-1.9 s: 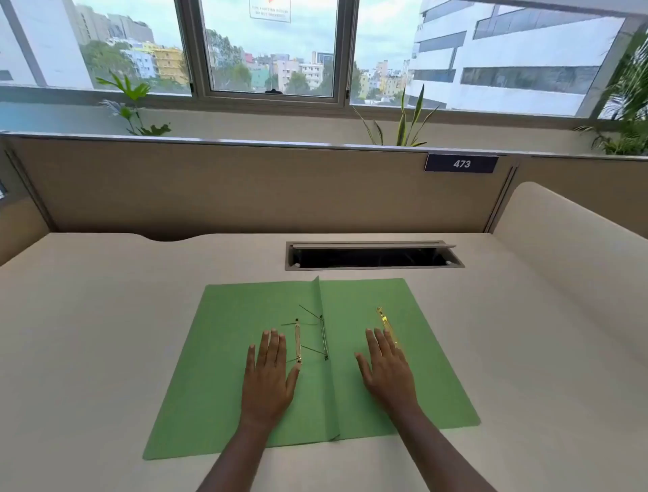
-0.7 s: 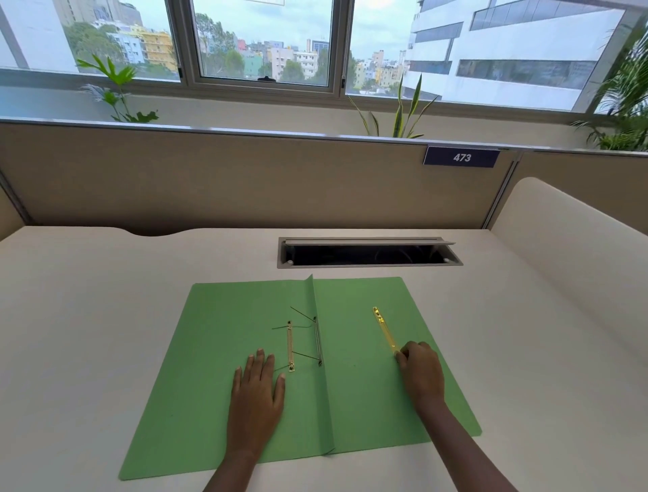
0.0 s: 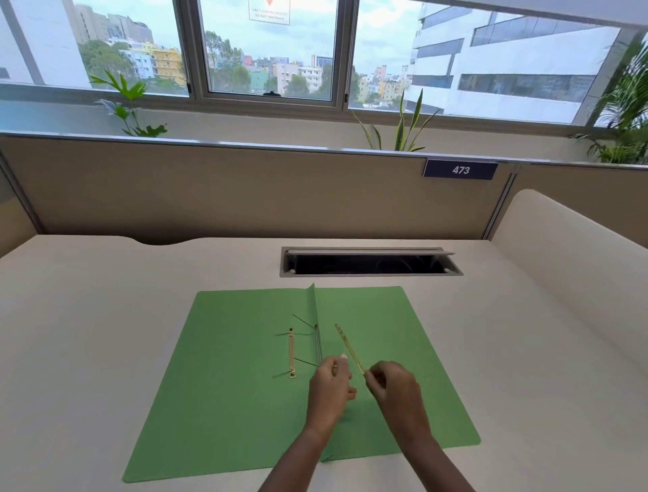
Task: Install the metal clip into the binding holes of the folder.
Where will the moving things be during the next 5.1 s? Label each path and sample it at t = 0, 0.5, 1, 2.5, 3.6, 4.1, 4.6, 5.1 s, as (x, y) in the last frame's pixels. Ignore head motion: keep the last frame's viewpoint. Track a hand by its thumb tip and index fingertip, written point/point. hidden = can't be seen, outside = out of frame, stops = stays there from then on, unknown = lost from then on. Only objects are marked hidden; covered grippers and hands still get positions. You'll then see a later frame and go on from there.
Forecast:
gold metal clip bar: (351, 350) (337, 349) (329, 338) (317, 343) (314, 335) (316, 336) (318, 346) (322, 353)
left hand: (344, 354)/(355, 366) (348, 356)/(359, 357) (291, 314)/(297, 314) (300, 342)/(313, 356) (320, 347)/(324, 349) (320, 348)/(323, 345) (314, 348)/(317, 338) (319, 359)/(329, 347)
right hand: (366, 372)/(367, 377) (346, 363)/(345, 355) (332, 356)/(329, 356) (321, 356)/(320, 357) (319, 343)/(318, 344) (322, 342)/(319, 344) (320, 356)/(321, 354) (334, 342)/(331, 342)

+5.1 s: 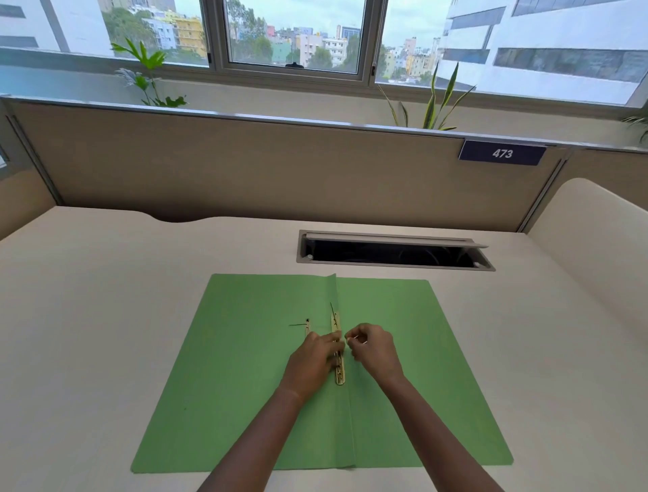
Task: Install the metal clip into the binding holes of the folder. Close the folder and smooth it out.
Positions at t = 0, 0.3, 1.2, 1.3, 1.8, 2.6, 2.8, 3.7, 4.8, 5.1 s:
green paper folder: (336, 370) (336, 370) (336, 370) (336, 370) (336, 370) (336, 370) (336, 370) (336, 370) (323, 361) (349, 371)
left hand: (335, 354)/(346, 342) (336, 351)/(343, 345) (337, 352)/(345, 342) (338, 352)/(346, 342) (338, 354)/(345, 338) (337, 356)/(344, 340) (337, 355)/(343, 341) (315, 378)/(313, 385) (190, 310)/(187, 327) (259, 236)/(274, 259)
right hand: (352, 338)/(348, 336) (345, 321)/(340, 315) (339, 314)/(340, 312) (340, 312)/(341, 311) (355, 344)/(346, 340) (343, 372)/(343, 376) (338, 414)/(340, 399) (358, 414)/(356, 400) (371, 392)/(368, 400) (391, 357)/(389, 349)

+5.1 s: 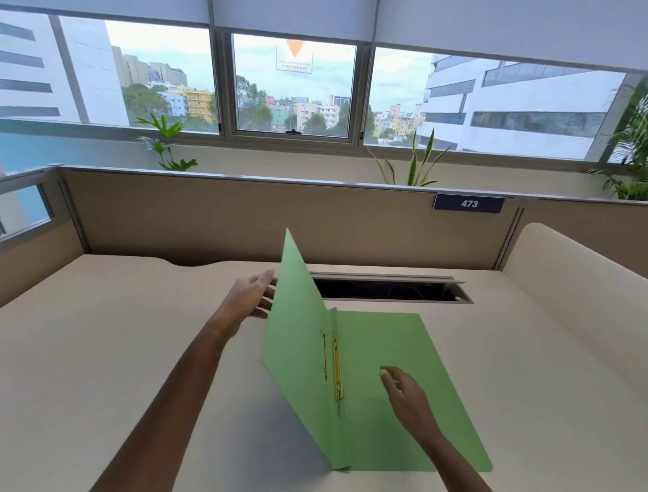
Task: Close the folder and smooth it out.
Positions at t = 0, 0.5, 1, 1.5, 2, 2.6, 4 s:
green paper folder: (344, 375) (398, 365) (401, 386) (402, 386) (399, 361) (345, 314) (256, 295)
left hand: (273, 269)/(284, 287) (374, 331)/(367, 310) (357, 394)/(347, 379) (346, 390)/(340, 390) (352, 347)/(356, 342) (290, 317)/(300, 313) (202, 325)/(200, 321)
right hand: (381, 373)/(380, 368) (459, 314)/(434, 324) (445, 378)/(454, 363) (403, 402)/(411, 380) (435, 375)/(447, 366) (402, 352)/(400, 348) (292, 319)/(297, 322)

